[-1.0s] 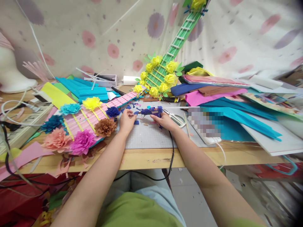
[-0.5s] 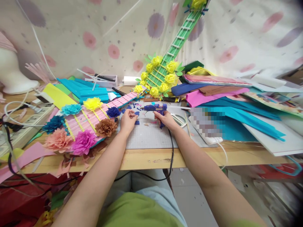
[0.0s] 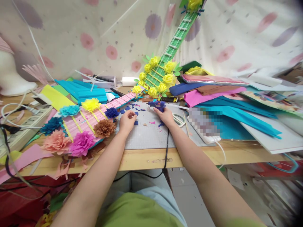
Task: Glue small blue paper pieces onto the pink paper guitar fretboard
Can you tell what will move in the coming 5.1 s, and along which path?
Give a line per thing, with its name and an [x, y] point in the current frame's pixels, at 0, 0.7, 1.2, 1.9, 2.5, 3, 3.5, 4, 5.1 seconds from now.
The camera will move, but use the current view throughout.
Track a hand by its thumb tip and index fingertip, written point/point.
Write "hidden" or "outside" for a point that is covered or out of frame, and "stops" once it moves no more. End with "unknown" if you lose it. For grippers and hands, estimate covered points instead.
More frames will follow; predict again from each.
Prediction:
small blue paper piece: [136, 113] [131, 114] [134, 112] [127, 118] [117, 119] hidden hidden hidden hidden
left hand: [136, 115]/[135, 116] [138, 112]/[135, 113] [135, 110]/[133, 112] [121, 115]/[123, 98] [114, 115]/[117, 101] [114, 115]/[116, 100] [113, 114]/[115, 100] [114, 114]/[115, 101] [136, 114]/[135, 111]
right hand: [153, 108]/[156, 110] [151, 117]/[154, 117] [134, 111]/[137, 110] [127, 118]/[132, 113] [118, 120]/[121, 114] [116, 118]/[119, 113] [117, 115]/[120, 112] [118, 117]/[119, 114] [155, 119]/[158, 119]

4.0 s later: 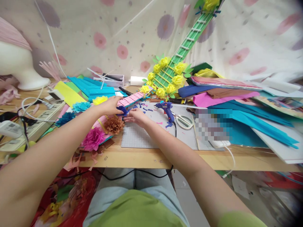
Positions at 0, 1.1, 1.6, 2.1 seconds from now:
left hand: [123, 112]/[124, 99] [144, 114]/[143, 110] [143, 113]/[141, 113] [143, 114]/[142, 113]
right hand: [127, 115]/[128, 113] [164, 119]/[166, 119] [161, 112]/[165, 109] [161, 111]/[164, 111]

